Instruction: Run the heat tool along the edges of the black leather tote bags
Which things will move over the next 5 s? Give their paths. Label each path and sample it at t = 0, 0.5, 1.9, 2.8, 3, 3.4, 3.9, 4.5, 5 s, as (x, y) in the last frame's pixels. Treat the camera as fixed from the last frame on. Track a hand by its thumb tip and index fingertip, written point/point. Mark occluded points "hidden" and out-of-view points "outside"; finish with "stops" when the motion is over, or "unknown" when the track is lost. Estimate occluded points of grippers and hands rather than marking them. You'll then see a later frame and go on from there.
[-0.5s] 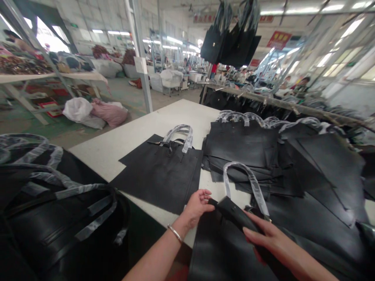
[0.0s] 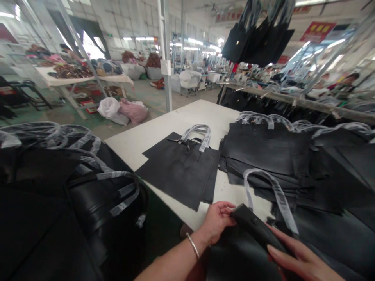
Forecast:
black handheld heat tool: (259, 232) (289, 229) (318, 266) outside outside outside (314, 275) (292, 253) (321, 261)
black leather tote panel with buckle strap: (240, 254) (255, 253) (260, 247) (248, 252) (248, 252) (248, 253) (247, 258) (252, 254) (254, 257)
left hand: (239, 223)/(234, 206) (237, 204)/(237, 205) (277, 275)/(282, 256) outside/(279, 280) outside/(280, 279) (269, 277)/(277, 274) (258, 262)/(265, 267) (245, 223)/(249, 218) (242, 217)/(245, 212)
right hand: (267, 240)/(261, 224) (290, 232)/(283, 215) (303, 250)/(291, 238) outside (344, 276)/(333, 278) (346, 278)/(332, 269) (299, 262)/(285, 245) (282, 246)/(275, 245) (300, 239)/(294, 226)

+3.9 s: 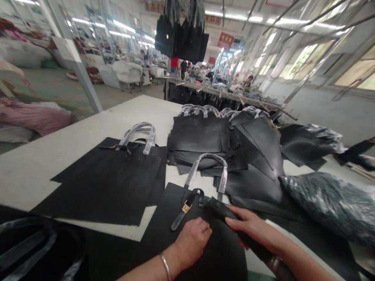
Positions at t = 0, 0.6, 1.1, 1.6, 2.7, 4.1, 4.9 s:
black handheld heat tool: (234, 222) (222, 214) (238, 209) (222, 229) (228, 227) (226, 232) (233, 235)
left hand: (206, 235)/(211, 235) (192, 208)/(195, 201) (190, 203)/(192, 197) (205, 223)/(210, 213) (205, 226)/(201, 208) (199, 208)/(200, 213) (205, 214)/(205, 218)
right hand: (225, 219)/(220, 210) (215, 213)/(213, 214) (225, 201)/(224, 192) (224, 238)/(217, 216) (230, 239)/(223, 216) (230, 245)/(221, 220) (236, 241)/(226, 222)

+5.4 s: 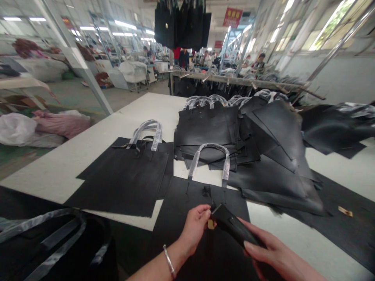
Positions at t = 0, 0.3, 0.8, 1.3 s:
black handheld heat tool: (239, 230) (238, 231) (242, 210) (205, 209)
black leather tote panel with buckle strap: (203, 234) (204, 236) (203, 230) (194, 232)
left hand: (215, 209)/(215, 211) (214, 210)/(216, 211) (189, 181)/(192, 175) (181, 182)/(184, 182)
right hand: (242, 238)/(235, 218) (240, 241)/(231, 219) (237, 214)/(237, 195) (192, 204)/(190, 198)

